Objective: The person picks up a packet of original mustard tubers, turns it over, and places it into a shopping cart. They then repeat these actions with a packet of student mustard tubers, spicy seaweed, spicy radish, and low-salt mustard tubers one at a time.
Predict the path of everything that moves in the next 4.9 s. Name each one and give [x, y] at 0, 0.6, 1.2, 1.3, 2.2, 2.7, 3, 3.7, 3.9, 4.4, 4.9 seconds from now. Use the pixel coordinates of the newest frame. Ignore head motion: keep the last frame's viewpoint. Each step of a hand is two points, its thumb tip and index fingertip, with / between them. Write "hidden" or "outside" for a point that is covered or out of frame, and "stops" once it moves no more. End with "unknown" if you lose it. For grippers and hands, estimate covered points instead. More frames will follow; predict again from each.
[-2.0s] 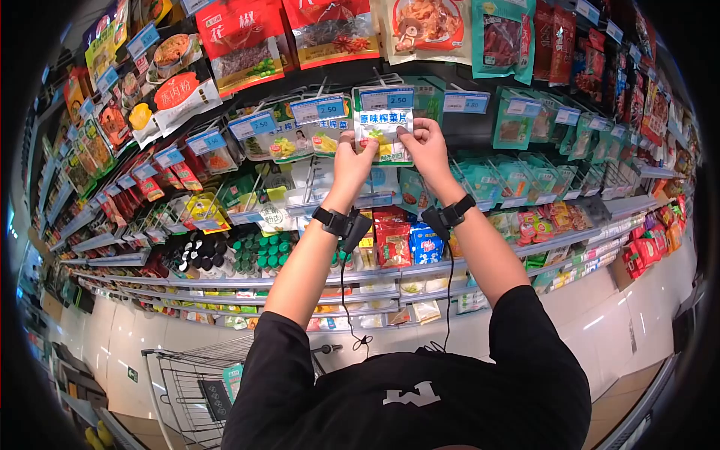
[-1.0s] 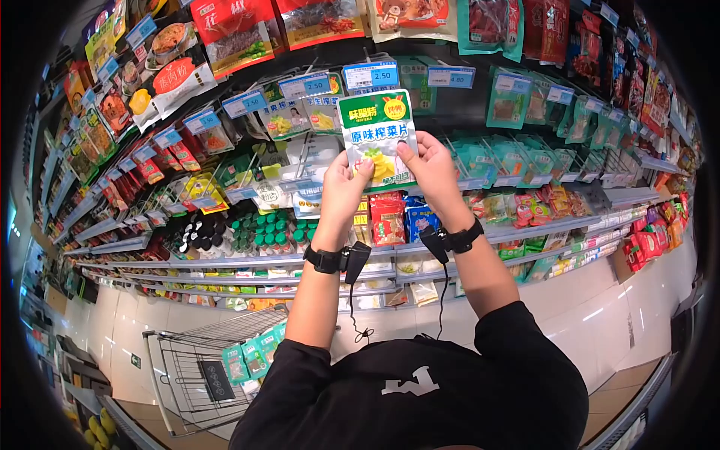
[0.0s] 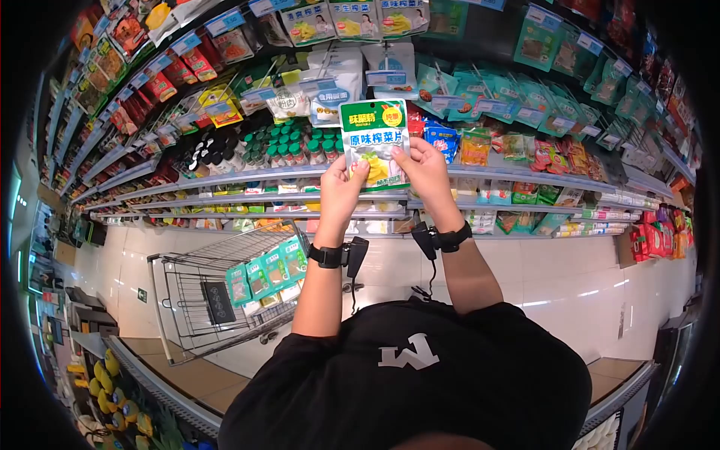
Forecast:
original mustard tuber packet: [376, 144] [328, 186] [302, 200] [302, 200] [299, 194] [291, 202] [306, 206] [266, 219] [251, 243] [199, 301] [227, 306]
left hand: [366, 161]/[368, 153] [303, 198]/[310, 192] [272, 209]/[288, 205] [271, 209]/[287, 205] [273, 211]/[291, 199] [268, 203]/[277, 191] [275, 199]/[290, 190] [252, 232]/[260, 218] [237, 257]/[237, 245] [193, 312]/[191, 308] [221, 315]/[213, 311]
right hand: [394, 150]/[397, 138] [343, 189]/[337, 179] [330, 193]/[312, 187] unknown

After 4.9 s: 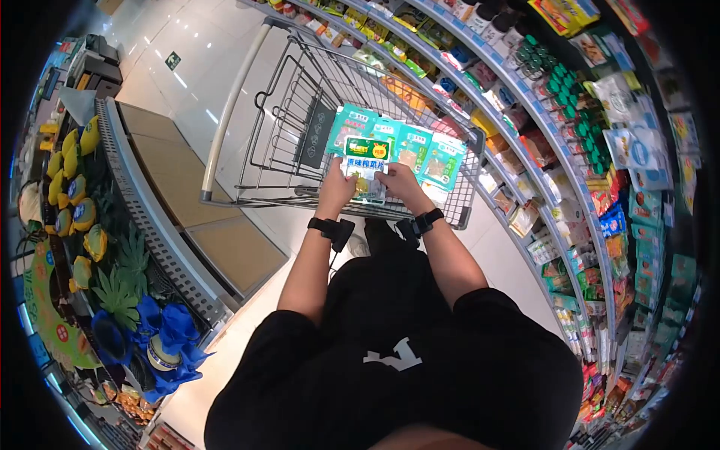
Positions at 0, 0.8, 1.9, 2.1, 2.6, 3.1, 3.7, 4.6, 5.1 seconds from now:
original mustard tuber packet: [366, 168] [351, 127] stops
left hand: [355, 177]/[341, 162] [343, 132]/[341, 124] [345, 220]/[342, 215] [344, 218]/[341, 210] [492, 233]/[489, 224] [639, 239]/[638, 234] [686, 205]/[687, 192] [695, 181]/[692, 170] unknown
right hand: [375, 175]/[381, 178] [357, 131]/[368, 132] [486, 238]/[484, 238] [506, 262]/[503, 261] [565, 283]/[563, 279] [632, 279]/[633, 273] [685, 235]/[687, 228] unknown

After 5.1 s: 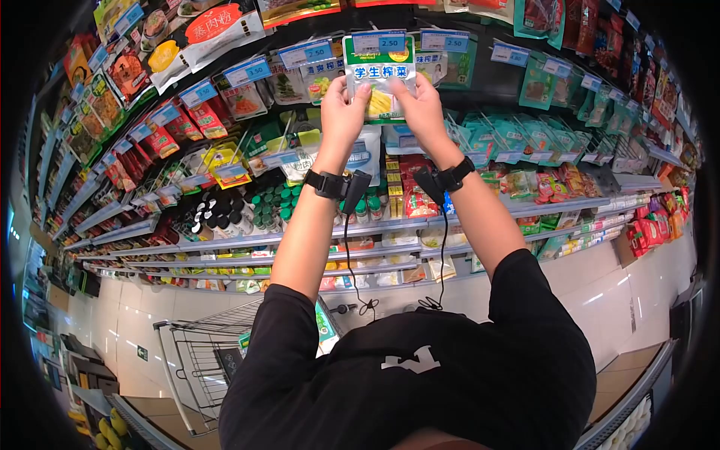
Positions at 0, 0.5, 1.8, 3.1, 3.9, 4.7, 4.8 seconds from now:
student mustard tuber packet: [380, 78] [381, 138] [414, 240] [433, 230] [427, 245] [472, 281] [460, 299]
left hand: [368, 85]/[362, 81] [351, 142]/[366, 139] [384, 235]/[395, 231] [405, 237]/[391, 225] [387, 237]/[398, 233] [446, 281]/[441, 278] [436, 293]/[435, 284]
right hand: [395, 81]/[393, 77] [412, 136]/[399, 138] [441, 229]/[427, 229] [447, 217]/[433, 209] [452, 220]/[434, 222] [446, 269]/[442, 254] [446, 273]/[435, 268]

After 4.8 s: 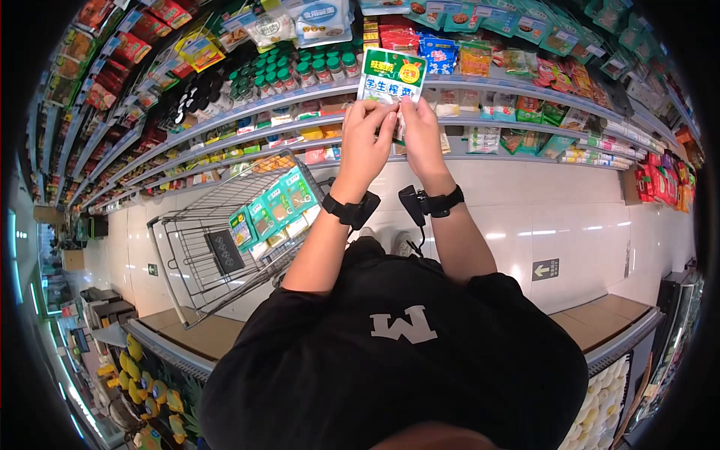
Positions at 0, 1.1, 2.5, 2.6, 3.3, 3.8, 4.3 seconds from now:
student mustard tuber packet: [389, 90] [227, 241] [243, 214] [211, 215] stops
metal shopping cart: [236, 240] [236, 240] [236, 240] [236, 240] [220, 241] [211, 235] [192, 233]
left hand: [390, 117]/[388, 106] [231, 248]/[231, 247] [253, 232]/[254, 231] [248, 246]/[246, 246] [243, 281]/[241, 279] [227, 272]/[227, 270] [212, 270]/[214, 272]
right hand: [402, 98]/[392, 96] [241, 240]/[245, 236] [261, 215]/[265, 207] [265, 218]/[269, 212] [287, 249]/[288, 246] [264, 245]/[267, 241] [238, 242]/[244, 241]

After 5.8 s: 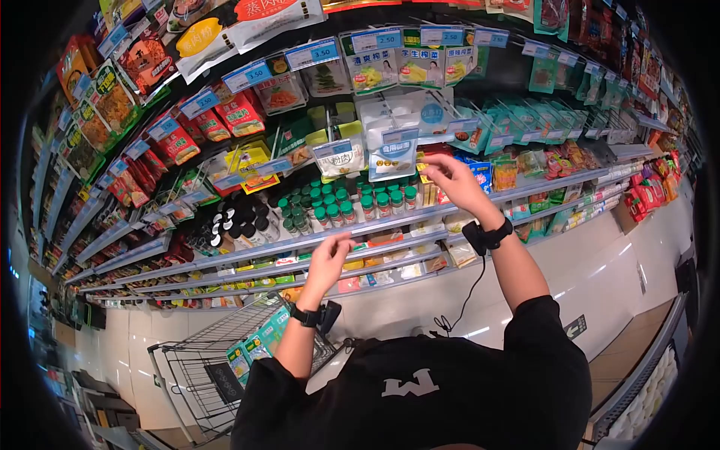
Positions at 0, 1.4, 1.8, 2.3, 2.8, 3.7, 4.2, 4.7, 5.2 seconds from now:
refreshing mustard tuber packet: [372, 67] [373, 66] [380, 70] [400, 126] [375, 233] [359, 301] [344, 297] [351, 306] [341, 318]
left hand: [347, 243]/[348, 236] [366, 79]/[342, 73] [369, 78]/[357, 78] [372, 130]/[385, 131] [342, 230]/[360, 227] [323, 302]/[345, 295] [342, 314]/[344, 300] [336, 319]/[323, 306] [314, 330]/[335, 323]
right hand: [430, 172]/[425, 163] [386, 73]/[400, 60] [393, 68]/[391, 67] [428, 116]/[411, 122] [405, 220]/[391, 222] [389, 288]/[376, 287] [354, 314]/[365, 284] [384, 297]/[366, 293] [377, 306]/[369, 302]

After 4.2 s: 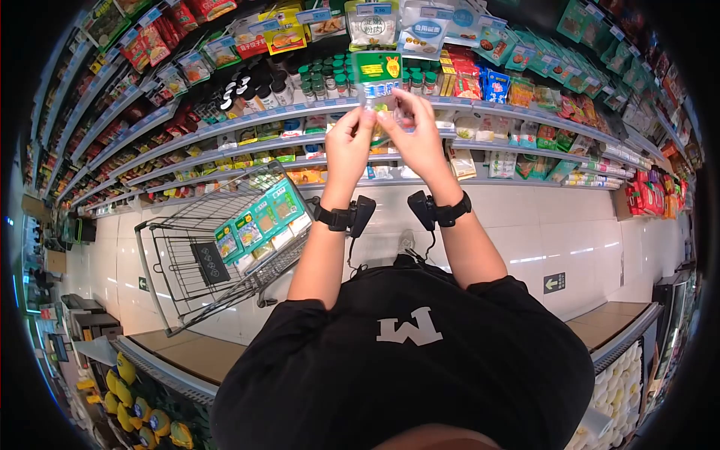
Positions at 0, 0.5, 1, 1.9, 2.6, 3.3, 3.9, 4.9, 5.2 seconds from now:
refreshing mustard tuber packet: [379, 96] [384, 103] [374, 111] [366, 123] [270, 153] [236, 206] [262, 218] stops
left hand: [372, 115]/[374, 108] [367, 117]/[355, 101] [343, 121]/[364, 124] [332, 135]/[352, 130] [294, 178]/[275, 163] [230, 217]/[226, 217] [252, 220]/[248, 222] [259, 228]/[258, 229] [263, 234]/[263, 238]
right hand: [384, 116]/[398, 94] [415, 105]/[397, 104] [409, 110]/[399, 110] [399, 118]/[390, 118] [270, 159]/[267, 158] [237, 203]/[238, 203] [260, 215]/[268, 214] [274, 213]/[279, 209] [304, 193]/[308, 192]

